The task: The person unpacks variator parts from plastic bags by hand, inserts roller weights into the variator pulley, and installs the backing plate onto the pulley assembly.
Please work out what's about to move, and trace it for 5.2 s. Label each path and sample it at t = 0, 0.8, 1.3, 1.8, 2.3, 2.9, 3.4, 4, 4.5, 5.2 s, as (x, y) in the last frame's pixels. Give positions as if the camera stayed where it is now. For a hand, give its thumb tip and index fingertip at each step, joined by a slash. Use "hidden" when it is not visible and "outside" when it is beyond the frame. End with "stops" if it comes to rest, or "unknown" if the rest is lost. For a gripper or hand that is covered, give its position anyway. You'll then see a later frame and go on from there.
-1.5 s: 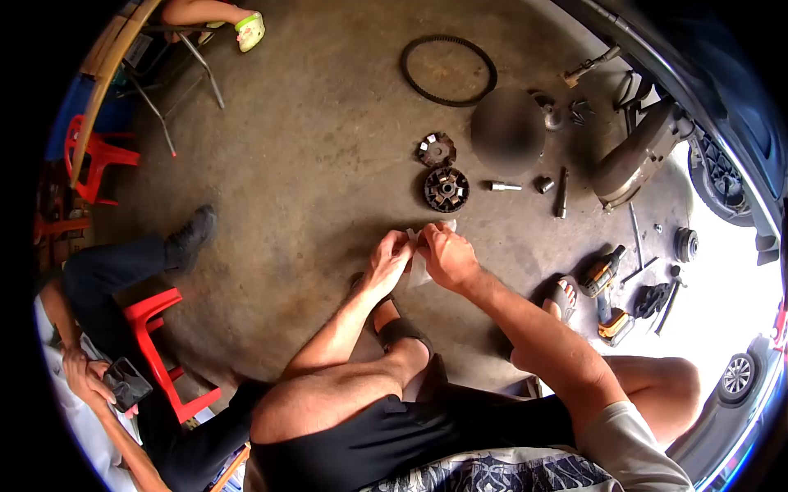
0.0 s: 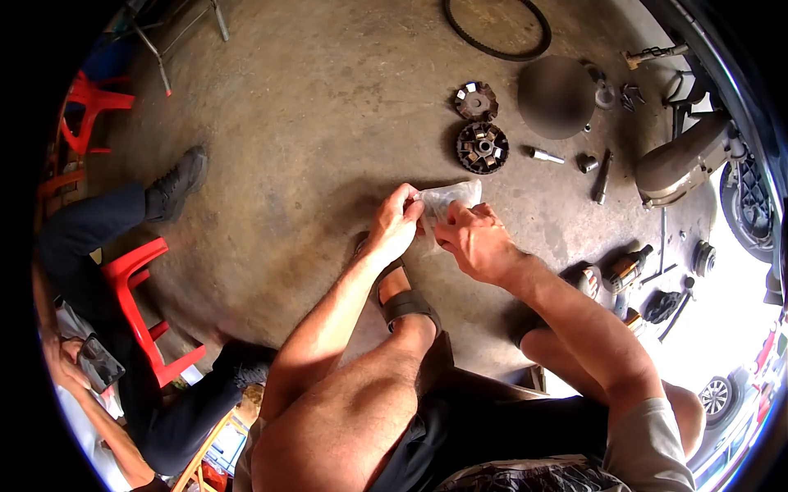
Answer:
large clear plastic bag with white label: (448, 203) (445, 216) (449, 220) (462, 220) (469, 224) (460, 219) (509, 211) (521, 204) (529, 206) (529, 206)
small clear plastic bag: hidden hidden hidden hidden hidden (444, 219) (418, 205) (432, 204) (445, 216) (458, 225)
silver variator pulley with rollers: hidden hidden hidden hidden hidden (451, 217) (423, 207) (438, 204) (451, 218) (463, 226)
silver backing plate: hidden hidden hidden hidden hidden hidden (424, 205) (438, 201) (452, 216) (463, 223)
left hand: (420, 202)/(422, 205) (407, 214)/(400, 206) (432, 220)/(420, 216) (439, 216)/(429, 219) (435, 216)/(427, 222) (420, 204)/(421, 208) (387, 200)/(391, 198) (400, 197)/(405, 192) (416, 203)/(421, 199) (424, 209)/(424, 214)
right hand: (452, 243)/(450, 240) (489, 210)/(487, 198) (477, 200)/(472, 209) (495, 203)/(491, 212) (506, 205)/(502, 214) (484, 229)/(480, 225) (540, 215)/(540, 217) (513, 222)/(513, 209) (493, 201)/(475, 204) (497, 218)/(492, 219)

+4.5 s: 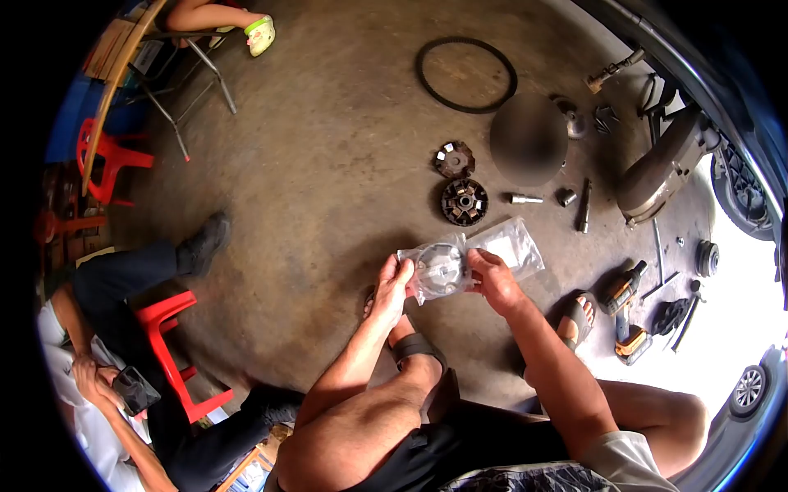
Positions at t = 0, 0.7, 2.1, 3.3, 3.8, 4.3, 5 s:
small clear plastic bag: (433, 268) (446, 275) (433, 279) (447, 288) stops
silver variator pulley with rollers: (440, 269) (451, 275) (435, 280) (447, 287) stops
left hand: (408, 260)/(413, 255) (416, 264)/(417, 268) (425, 276)/(423, 262) (441, 265)/(439, 265) (435, 263)/(435, 261) (441, 259)/(439, 258) (440, 258)/(438, 256)
right hand: (472, 251)/(460, 254) (481, 264)/(477, 265) (453, 274)/(454, 266) (456, 282)/(455, 269) (456, 268)/(455, 259) (453, 262)/(452, 260) (449, 259)/(450, 257)

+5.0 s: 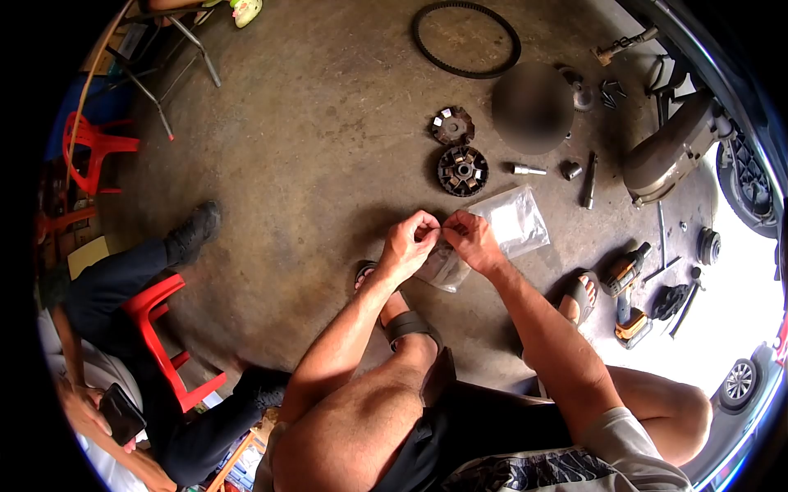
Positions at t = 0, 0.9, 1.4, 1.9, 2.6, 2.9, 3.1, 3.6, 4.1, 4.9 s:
small clear plastic bag: (443, 264) (445, 267) (445, 266) (444, 268) (443, 269) (445, 269) (446, 268) (435, 268) (441, 270) (466, 252)
silver variator pulley with rollers: (442, 260) (444, 262) (444, 261) (443, 263) (443, 263) (445, 264) (446, 263) (439, 260) (445, 264) (471, 251)
silver backing plate: hidden hidden hidden hidden hidden hidden hidden (439, 257) (445, 262) (471, 249)
left hand: (436, 231)/(434, 229) (429, 233)/(430, 230) (428, 231)/(430, 227) (426, 232)/(427, 229) (430, 235)/(430, 231) (430, 236)/(431, 232) (431, 236)/(431, 233) (425, 235)/(425, 234) (428, 237)/(428, 237) (365, 223)/(365, 224)
right hand: (446, 233)/(447, 230) (440, 234)/(441, 232) (439, 232)/(438, 231) (439, 238)/(439, 235) (440, 243)/(433, 237) (443, 242)/(436, 237) (445, 244)/(450, 240) (434, 271)/(446, 249) (446, 280)/(454, 255) (481, 258)/(488, 237)

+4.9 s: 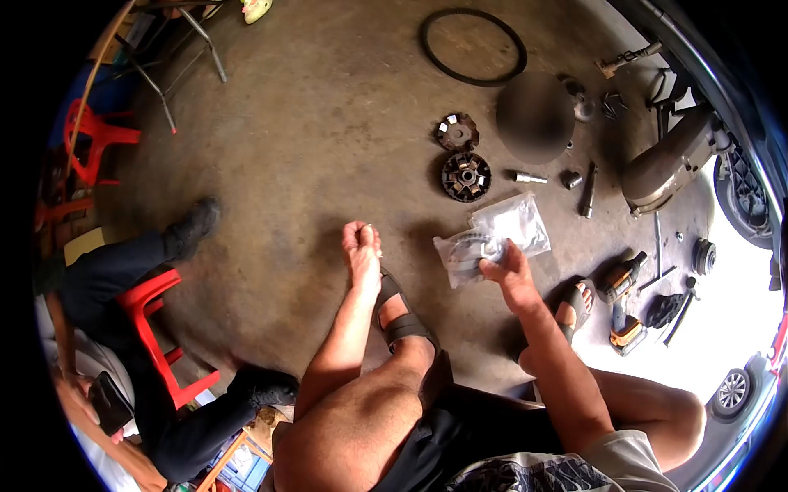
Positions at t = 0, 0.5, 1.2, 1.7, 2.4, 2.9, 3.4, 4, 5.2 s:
small clear plastic bag: (467, 257) (456, 240) (444, 265) (440, 260) (436, 259) (438, 259) (442, 261) (449, 260) (449, 255)
silver variator pulley with rollers: (472, 256) (460, 244) (447, 265) (445, 260) (441, 259) (444, 258) (450, 260) (461, 259) (465, 258)
silver backing plate: (472, 253) (460, 242) (448, 263) (446, 258) (443, 257) (446, 256) (452, 257) (463, 257) (467, 257)
left hand: (368, 224)/(368, 226) (448, 262)/(441, 243) (441, 271)/(436, 254) (426, 251)/(428, 243) (412, 239)/(427, 239) (416, 236)/(426, 232) (424, 237)/(434, 233) (427, 238)/(437, 242) (417, 238)/(421, 245)
right hand: (482, 263)/(489, 243) (466, 263)/(470, 245) (476, 257)/(472, 247) (468, 264)/(461, 251) (458, 269)/(453, 250) (452, 267)/(452, 253) (451, 270)/(456, 258) (462, 266)/(470, 252) (470, 260)/(479, 248)

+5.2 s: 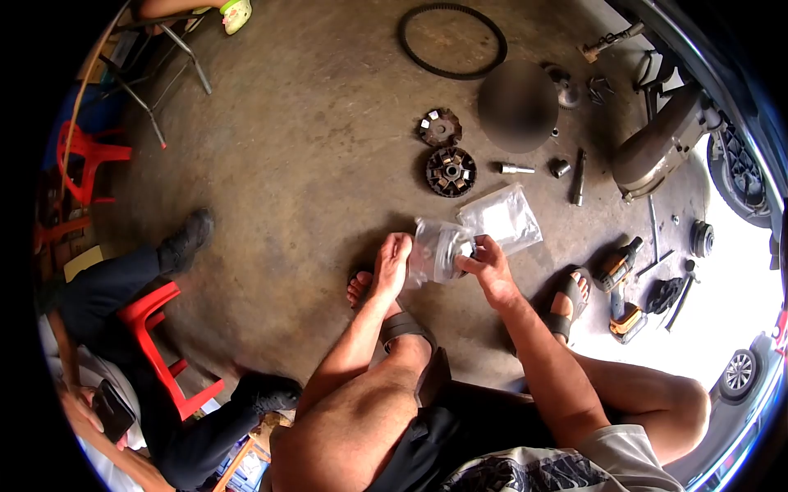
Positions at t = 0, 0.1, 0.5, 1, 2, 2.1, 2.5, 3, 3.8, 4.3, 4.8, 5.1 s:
small clear plastic bag: (438, 251) (434, 259) (430, 265) (430, 267) (428, 273) stops
silver variator pulley with rollers: (454, 253) (450, 258) (443, 264) (445, 264) (497, 229) stops
silver backing plate: (457, 252) (451, 255) (443, 262) (447, 261) (497, 226) (497, 225) (496, 224) (498, 224) (493, 223) (493, 222) (593, 231) (630, 252)
right hand: (459, 255)/(468, 242) (450, 266)/(458, 247) (436, 272)/(446, 251) (440, 270)/(446, 260) (504, 234)/(510, 223) (504, 233)/(510, 222) (504, 232)/(519, 217) (514, 237)/(521, 204) (508, 236)/(479, 220) (506, 236)/(481, 219) (602, 246)/(581, 216) (634, 270)/(626, 236)

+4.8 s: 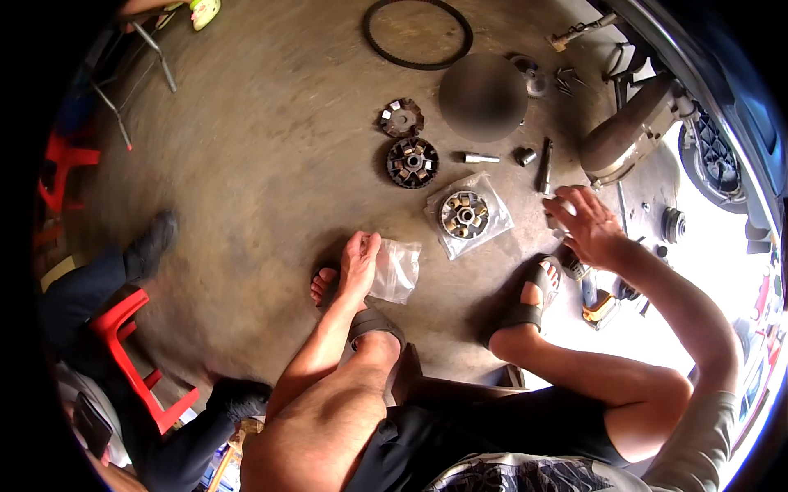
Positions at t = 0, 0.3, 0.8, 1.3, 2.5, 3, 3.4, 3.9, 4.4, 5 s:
small clear plastic bag: (394, 271) (397, 270) (396, 280) (402, 278) (394, 260) (390, 252) (387, 244) (375, 236) (372, 227) (369, 222)
silver backing plate: (561, 218) (600, 238) (529, 228) (512, 222) stops
shiny metal sleeve: (481, 157) (481, 157) (481, 157) (481, 157) (481, 157) (481, 157) (481, 157) (470, 156) (384, 234) (371, 241)
left hand: (377, 234)/(376, 240) (381, 230)/(377, 238) (380, 244)/(377, 251) (386, 240)/(383, 249) (377, 234)/(372, 236) (376, 239)/(368, 226) (373, 232)/(362, 219) (359, 225)/(347, 212) (359, 223)/(348, 212) (348, 225)/(340, 214)
right hand: (571, 233)/(548, 202) (605, 256)/(596, 222) (536, 240)/(530, 210) (517, 231)/(511, 204) (532, 251)/(539, 223) (543, 229)/(542, 210) (513, 169)/(512, 158) (482, 153)/(468, 126) (394, 239)/(399, 219) (382, 248)/(383, 222)

